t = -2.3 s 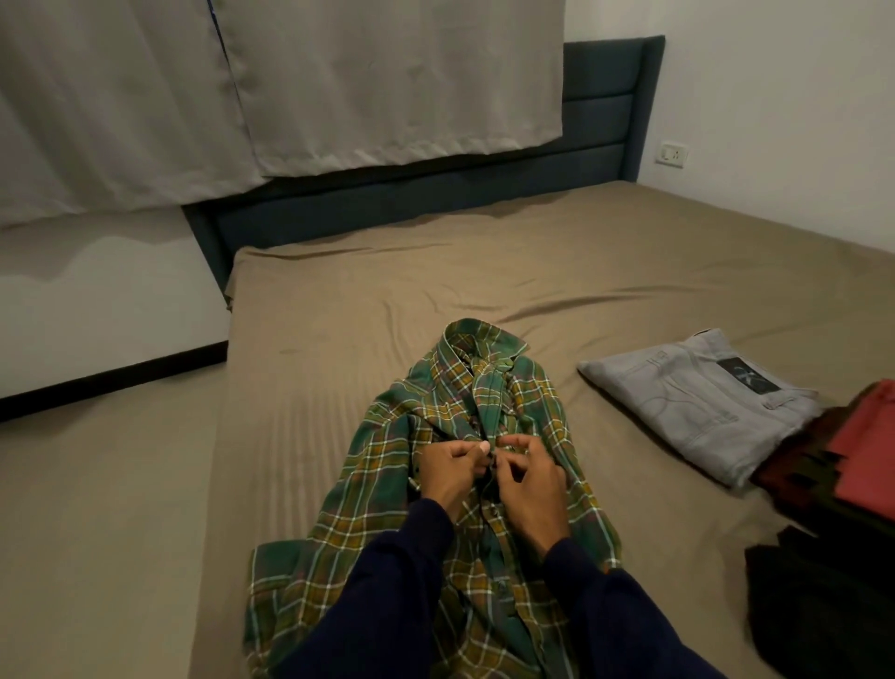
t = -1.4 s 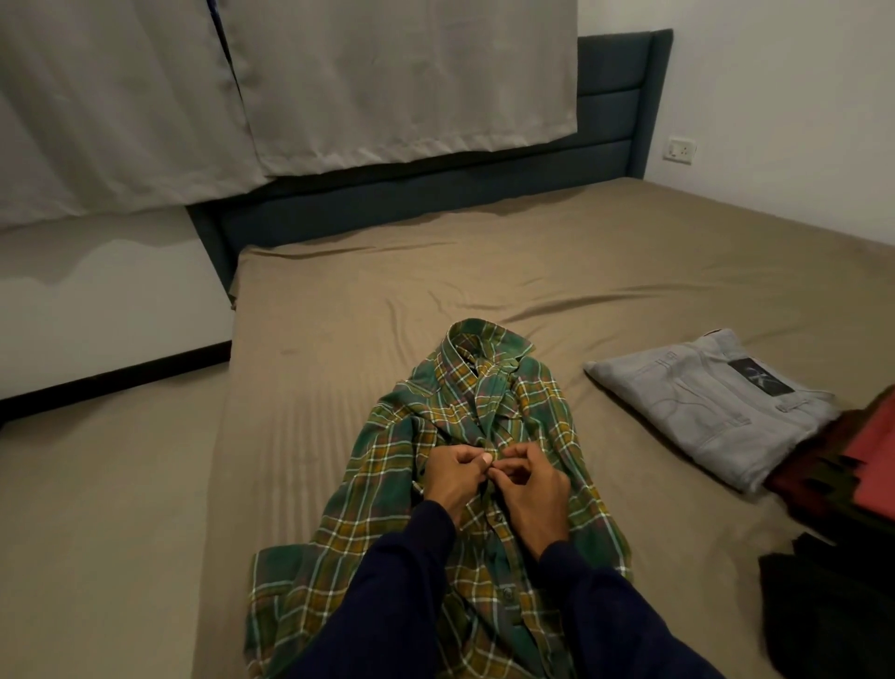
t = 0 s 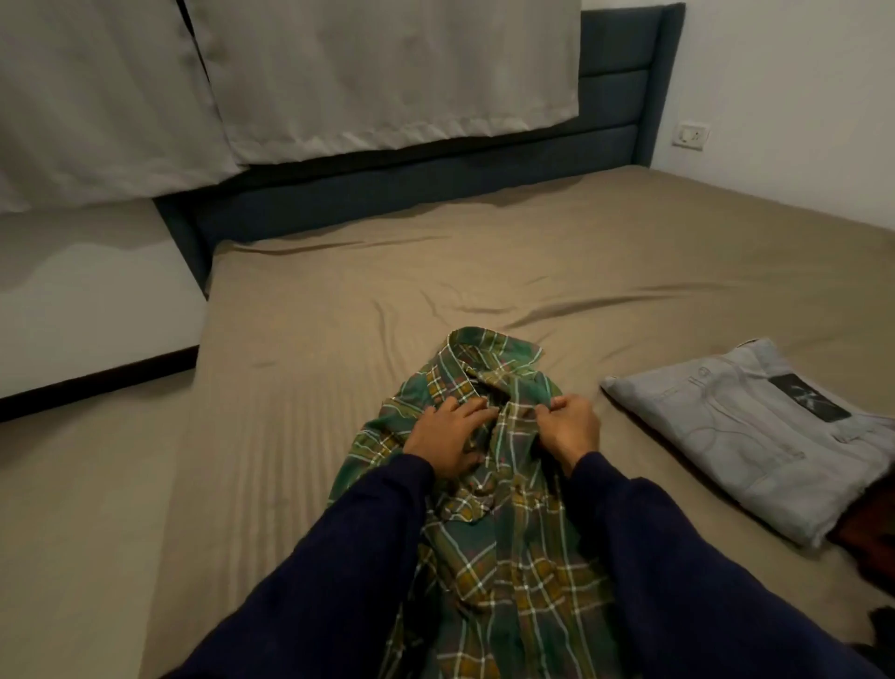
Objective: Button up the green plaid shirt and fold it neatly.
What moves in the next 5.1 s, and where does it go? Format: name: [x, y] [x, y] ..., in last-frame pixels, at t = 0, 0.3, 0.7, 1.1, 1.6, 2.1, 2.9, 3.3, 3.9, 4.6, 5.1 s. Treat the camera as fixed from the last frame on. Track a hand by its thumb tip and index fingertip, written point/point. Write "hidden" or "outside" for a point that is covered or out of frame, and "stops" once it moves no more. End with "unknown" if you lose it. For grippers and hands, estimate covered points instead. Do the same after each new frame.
green plaid shirt: [492, 539] [508, 541] [500, 527] [488, 523] [483, 521] [472, 509] outside outside outside outside outside
left hand: [481, 452]/[495, 408] [484, 435]/[487, 407] [458, 341]/[444, 339] [454, 392]/[452, 390] [473, 389]/[456, 379] [463, 388]/[460, 396] [492, 569]/[492, 573] [510, 604]/[512, 616] [508, 608]/[506, 619] [517, 595]/[502, 636] [514, 604]/[503, 627]
right hand: [535, 412]/[537, 418] [521, 401]/[526, 414] [521, 385]/[508, 388] [506, 386]/[502, 384] [473, 376]/[490, 395] [493, 375]/[498, 372] [518, 583]/[510, 589] [543, 628]/[529, 619] [535, 646]/[533, 628] [529, 644]/[529, 626] [517, 641]/[524, 637]

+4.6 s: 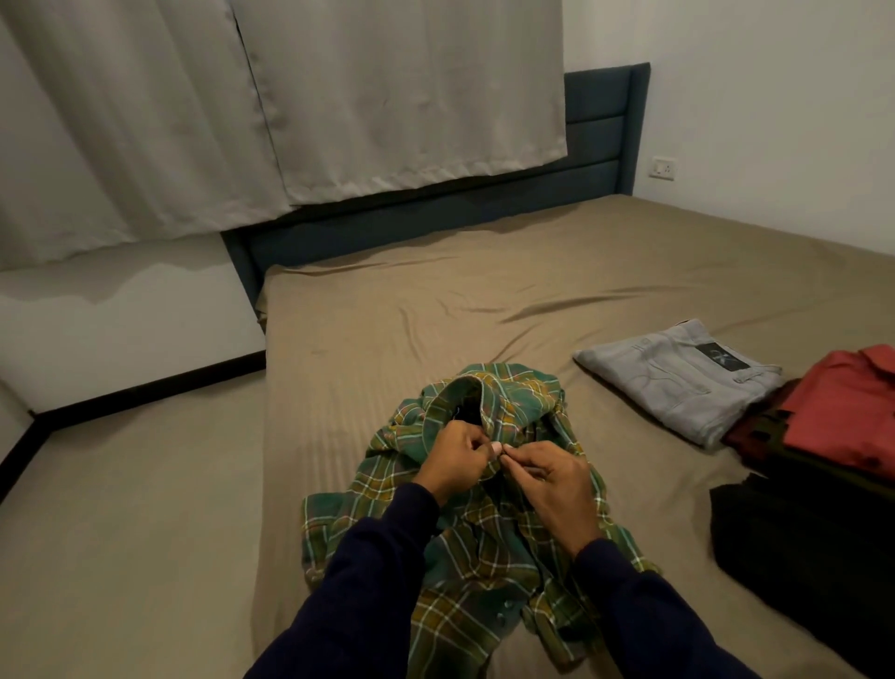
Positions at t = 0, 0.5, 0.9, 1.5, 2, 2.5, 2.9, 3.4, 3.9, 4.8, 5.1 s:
left hand: [500, 443]/[491, 461] [499, 450]/[492, 460] [501, 447]/[498, 462] [506, 446]/[502, 447] [513, 465]/[507, 468] [447, 460]/[454, 480] [438, 426]/[451, 425] [450, 411]/[457, 436] [444, 403]/[463, 407] [421, 399]/[427, 424] [428, 390]/[439, 401]
right hand: [505, 462]/[506, 452] [499, 462]/[503, 460] [508, 459]/[508, 461] [511, 449]/[500, 452] [530, 365]/[527, 386] [501, 418]/[516, 438] [534, 405]/[516, 415] [524, 384]/[512, 408] [518, 389]/[499, 399] [543, 414]/[557, 389] [514, 441]/[529, 371]

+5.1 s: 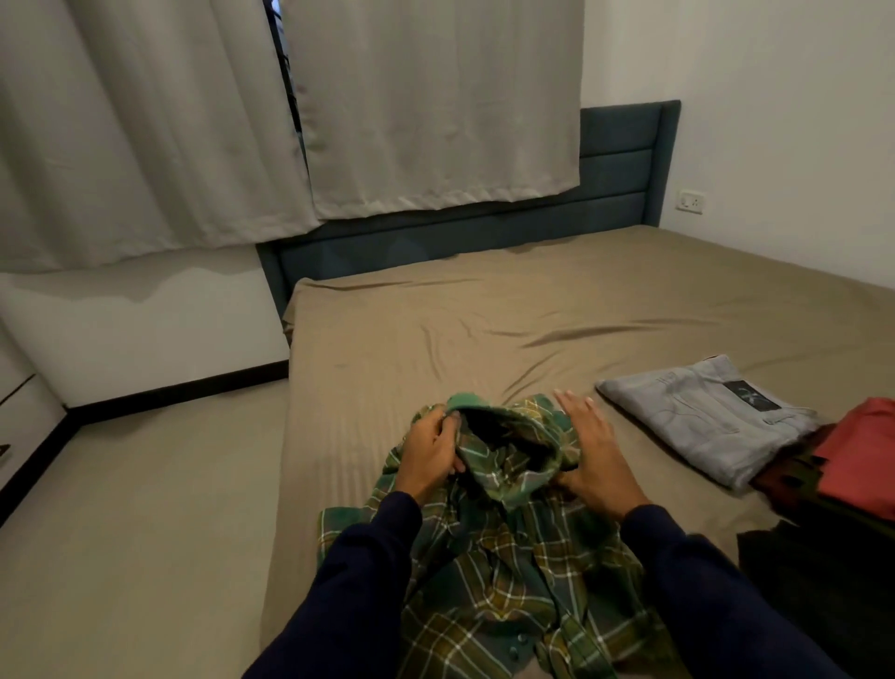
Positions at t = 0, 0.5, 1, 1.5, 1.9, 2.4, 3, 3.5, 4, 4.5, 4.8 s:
green plaid shirt: [503, 546] [478, 549] [465, 543] [407, 463] [415, 334] [462, 247] [469, 336] [472, 327] [492, 281] [524, 281] [545, 277]
left hand: [451, 411]/[461, 423] [466, 446]/[457, 482] [388, 472]/[402, 460] [315, 417]/[314, 404] [232, 159]/[231, 144] outside [199, 73]/[210, 106] [179, 31]/[186, 42] [158, 15]/[177, 49] outside [146, 21]/outside
right hand: [534, 468]/[552, 399] [463, 477]/[455, 463] [449, 429]/[424, 385] [423, 323]/[435, 332] [507, 166]/[523, 155] [598, 84]/[609, 74] [699, 124]/[698, 165] [686, 145]/[746, 109] outside/[725, 17] outside outside

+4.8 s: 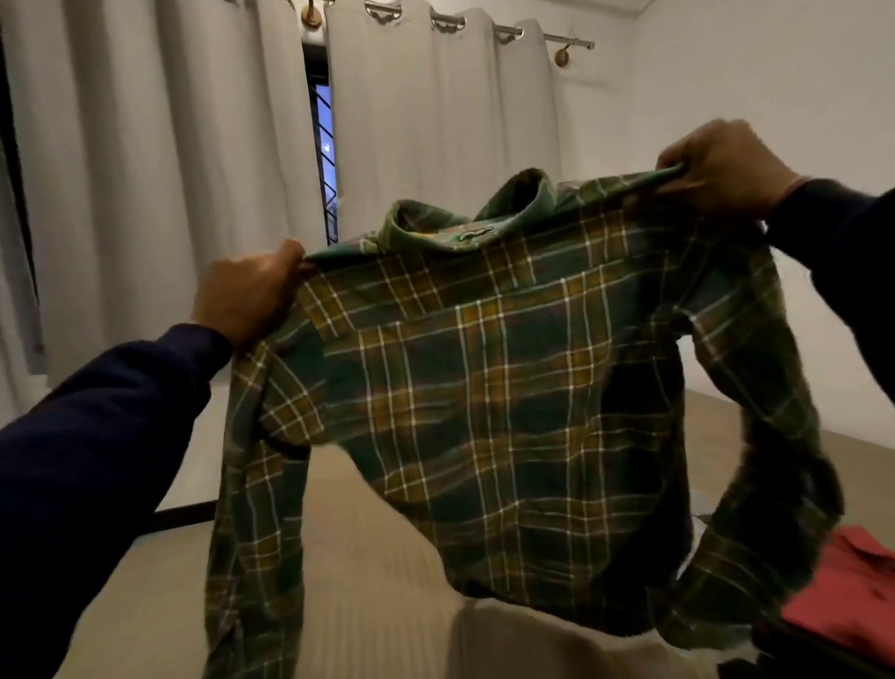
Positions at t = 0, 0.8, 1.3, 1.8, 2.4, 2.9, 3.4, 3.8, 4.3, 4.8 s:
green plaid shirt: [517, 413] [488, 380] [483, 427] [486, 452] [482, 529] [480, 577] [500, 589] [505, 569] [493, 569] [502, 561]
left hand: [304, 274]/[292, 262] [329, 187]/[313, 191] [271, 171]/[265, 184] [332, 248]/[324, 261] [407, 434]/[404, 441] [416, 491]/[409, 495] [472, 493]/[468, 493] [547, 516]/[553, 507] [585, 536]/[561, 508] [576, 533]/[565, 512]
right hand: [622, 199]/[660, 200] [662, 178]/[663, 176] [710, 179]/[704, 201] [653, 240]/[658, 256] [553, 437]/[558, 441] [547, 487]/[550, 492] [581, 508]/[595, 498] [597, 514]/[597, 513] [653, 474]/[652, 467] [594, 645]/[610, 638]

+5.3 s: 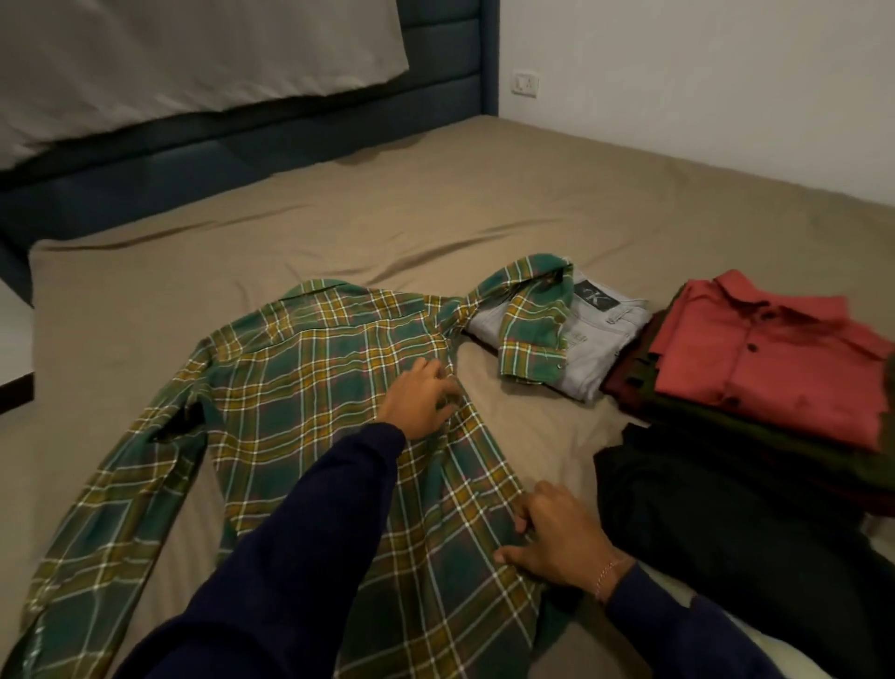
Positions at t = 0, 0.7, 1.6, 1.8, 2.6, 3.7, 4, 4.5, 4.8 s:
green plaid shirt: [357, 462] [363, 470] [388, 471] [392, 487] [352, 474] [316, 529] [339, 507] [358, 507] [362, 504]
left hand: [457, 404]/[459, 391] [460, 446]/[460, 440] [515, 443]/[516, 430] [463, 453]/[457, 453] [256, 633]/[215, 644] outside outside outside outside
right hand: [492, 556]/[523, 531] [525, 554]/[545, 566] [605, 530]/[619, 538] [525, 534]/[533, 535] [237, 490]/[264, 474] [238, 517]/[240, 513] [493, 502]/[521, 485] [579, 542]/[608, 531] [591, 524]/[608, 529]

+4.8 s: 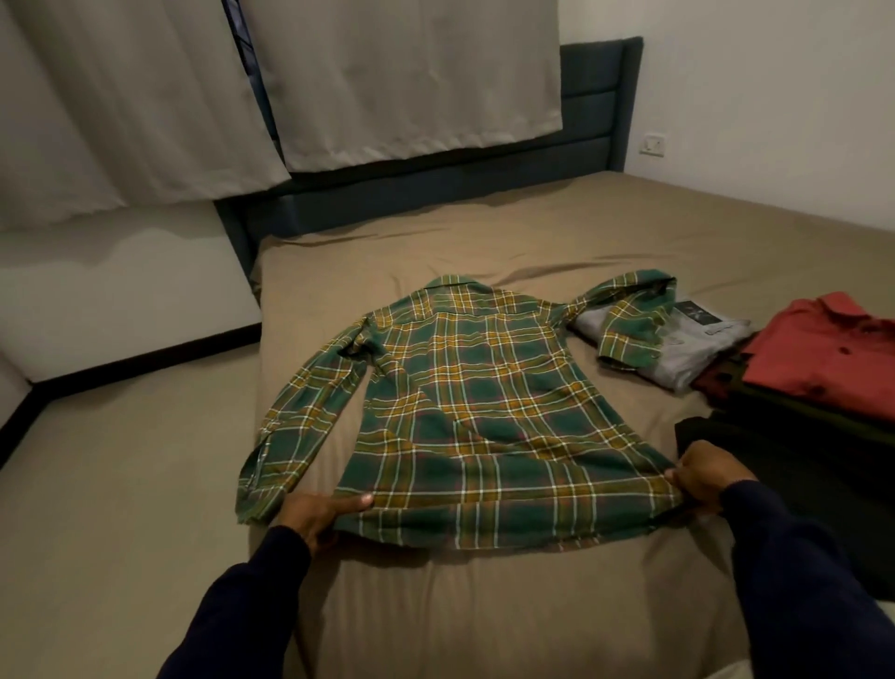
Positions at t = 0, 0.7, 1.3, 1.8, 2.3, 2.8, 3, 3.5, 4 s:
green plaid shirt: [482, 403] [483, 411] [482, 416] [486, 421] [487, 421] [480, 413] stops
left hand: [374, 505]/[353, 497] [366, 514]/[352, 513] [395, 498]/[395, 492] [414, 528]/[397, 517] [365, 496]/[386, 495] [350, 522]/[365, 510] [357, 527]/[361, 511] [353, 506]/[348, 510] [358, 527]/[345, 514]
right hand: [663, 473]/[679, 484] [672, 488]/[668, 492] [551, 521]/[551, 523] [528, 547]/[548, 549] [406, 620]/[389, 570] [423, 593]/[443, 557] [444, 573]/[446, 532] [427, 575]/[428, 552] [504, 602]/[497, 563]

